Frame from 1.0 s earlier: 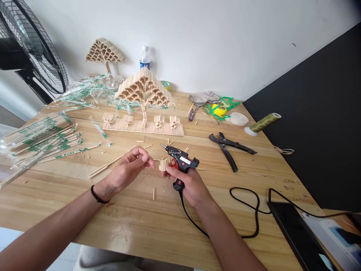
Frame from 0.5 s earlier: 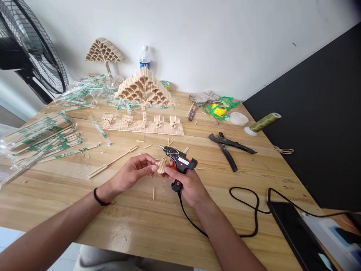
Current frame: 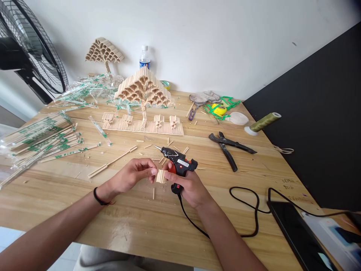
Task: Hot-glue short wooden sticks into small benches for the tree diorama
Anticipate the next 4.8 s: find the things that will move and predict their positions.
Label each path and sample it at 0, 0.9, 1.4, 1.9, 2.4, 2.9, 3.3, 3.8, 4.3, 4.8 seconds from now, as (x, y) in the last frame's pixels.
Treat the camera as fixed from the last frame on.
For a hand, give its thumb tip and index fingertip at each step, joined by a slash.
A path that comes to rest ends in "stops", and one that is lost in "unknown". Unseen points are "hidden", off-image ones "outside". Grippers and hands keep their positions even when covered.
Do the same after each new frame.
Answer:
black hot glue gun: (179, 162) (181, 161) (187, 159) (189, 157) (191, 156) (194, 155) (193, 156) (192, 156) (191, 157) (188, 160)
small curved panel of glued sticks: (161, 176) (161, 168) (166, 164) (171, 163) (174, 163) (176, 164) (178, 169) (170, 165) (168, 166) (164, 167)
left hand: (160, 171)/(155, 178) (160, 173)/(156, 177) (154, 166)/(152, 169) (152, 158)/(147, 174) (156, 170)/(147, 171) (156, 170)/(146, 170) (157, 170)/(157, 171) (149, 156)/(154, 159) (146, 152)/(153, 153) (132, 143)/(150, 135)
right hand: (164, 173)/(169, 171) (165, 168)/(171, 167) (170, 165)/(176, 163) (174, 164)/(179, 160) (179, 161)/(183, 157) (181, 161)/(184, 157) (182, 164)/(183, 159) (174, 163)/(180, 158) (171, 163)/(178, 160) (168, 164)/(173, 164)

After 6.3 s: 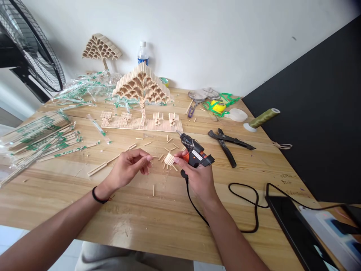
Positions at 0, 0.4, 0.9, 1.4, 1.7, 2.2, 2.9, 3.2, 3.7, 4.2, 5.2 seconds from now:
black hot glue gun: (195, 153) (183, 159) (185, 158) (184, 159) (184, 158) (187, 155) (216, 143) (220, 139) (216, 142) (213, 146) (213, 146)
small curved panel of glued sticks: (169, 160) (160, 168) (160, 169) (159, 163) (159, 163) (158, 162) (157, 164) (157, 164) (159, 164) (153, 179) (157, 167)
left hand: (153, 157)/(153, 160) (160, 175)/(167, 157) (160, 176)/(164, 164) (153, 161)/(155, 161) (153, 160)/(154, 162) (158, 160)/(155, 163) (158, 160)/(154, 166) (157, 161)/(154, 165) (157, 165)/(156, 160) (158, 177)/(151, 165) (152, 173)/(156, 163)
right hand: (174, 156)/(180, 156) (164, 163)/(168, 164) (167, 162)/(170, 162) (167, 161)/(170, 163) (166, 162)/(170, 164) (176, 157)/(183, 161) (205, 146)/(210, 146) (215, 139)/(210, 147) (214, 147)/(219, 152) (153, 192)/(148, 172) (155, 175)/(155, 163)

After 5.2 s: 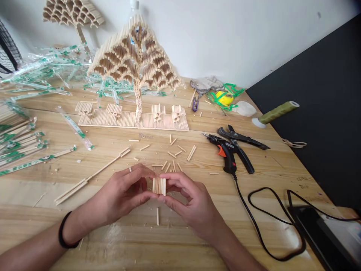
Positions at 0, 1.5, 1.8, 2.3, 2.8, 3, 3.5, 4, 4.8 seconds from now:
small curved panel of glued sticks: (160, 185) (155, 192) (155, 191) (157, 188) (157, 187) (156, 188) (155, 191) (157, 190) (157, 186)
left hand: (153, 193)/(159, 179) (151, 196)/(159, 189) (151, 196)/(159, 189) (153, 194)/(162, 178) (153, 192)/(157, 181) (153, 195)/(155, 185) (154, 198)/(151, 192) (154, 197)/(154, 189) (152, 190)/(157, 186)
right hand: (157, 197)/(157, 178) (159, 199)/(156, 186) (159, 201)/(157, 186) (164, 191)/(161, 185) (160, 197)/(159, 181) (157, 200)/(157, 182) (154, 202)/(157, 186) (155, 202)/(160, 189) (159, 194)/(162, 195)

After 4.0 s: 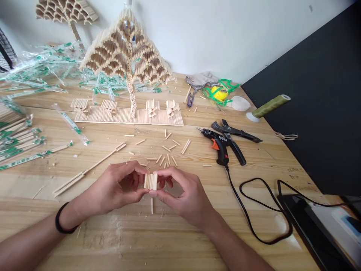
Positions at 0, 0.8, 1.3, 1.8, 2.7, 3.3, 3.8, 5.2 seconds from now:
black hot glue gun: (221, 142) (221, 142) (221, 142) (221, 142) (221, 142) (221, 142) (221, 142) (235, 131)
small curved panel of glued sticks: (151, 181) (151, 178) (151, 188) (151, 195) (149, 180) (149, 182) (150, 179) (137, 164)
left hand: (148, 187)/(149, 180) (146, 181)/(151, 178) (147, 190)/(163, 180) (149, 197)/(166, 187) (150, 194)/(152, 176) (147, 189)/(153, 180) (148, 187)/(152, 176) (140, 170)/(140, 159)
right hand: (148, 192)/(153, 179) (152, 184)/(155, 185) (149, 188)/(156, 195) (149, 198)/(156, 200) (148, 191)/(152, 176) (146, 195)/(154, 180) (149, 188)/(154, 177) (215, 143)/(217, 144)

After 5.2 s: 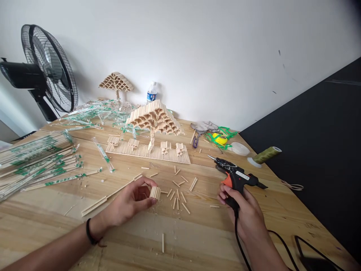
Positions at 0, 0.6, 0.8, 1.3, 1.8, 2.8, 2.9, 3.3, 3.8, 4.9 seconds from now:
black hot glue gun: (237, 176) (217, 187) (213, 193) (197, 203) (196, 207) (194, 210) (195, 210) (197, 207) stops
left hand: (159, 199)/(157, 190) (157, 203)/(156, 191) (157, 203)/(156, 190) (158, 202)/(159, 191) (159, 203)/(158, 192) (158, 207)/(158, 191) (159, 207)/(158, 192) (159, 207)/(156, 193) (159, 205)/(156, 192) (157, 198)/(160, 190)
right hand: (221, 184)/(224, 186) (206, 193)/(205, 196) (205, 195)/(203, 205) (188, 206)/(186, 216) (187, 212)/(182, 219) (183, 216)/(181, 223) (184, 215)/(183, 224) (185, 212)/(184, 220) (185, 211)/(183, 218) (185, 211)/(186, 220)

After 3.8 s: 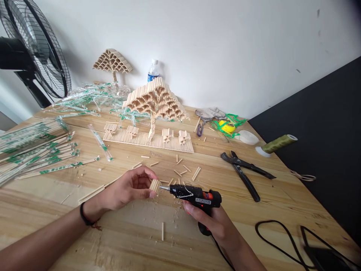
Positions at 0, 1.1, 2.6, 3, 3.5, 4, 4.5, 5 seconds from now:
black hot glue gun: (199, 197) (200, 198) (214, 185) (206, 184) stops
small curved panel of glued sticks: (155, 186) (157, 186) (157, 186) (147, 162) (158, 107) stops
left hand: (158, 196)/(155, 181) (156, 188)/(159, 179) (157, 188)/(159, 183) (148, 162)/(152, 157) (161, 113)/(159, 109) (164, 114)/(162, 111) (163, 116)/(161, 114) (161, 115)/(158, 112)
right hand: (185, 201)/(183, 208) (186, 201)/(186, 209) (198, 182)/(197, 192) (194, 184)/(197, 193) (195, 182)/(198, 191) (193, 185)/(198, 193) stops

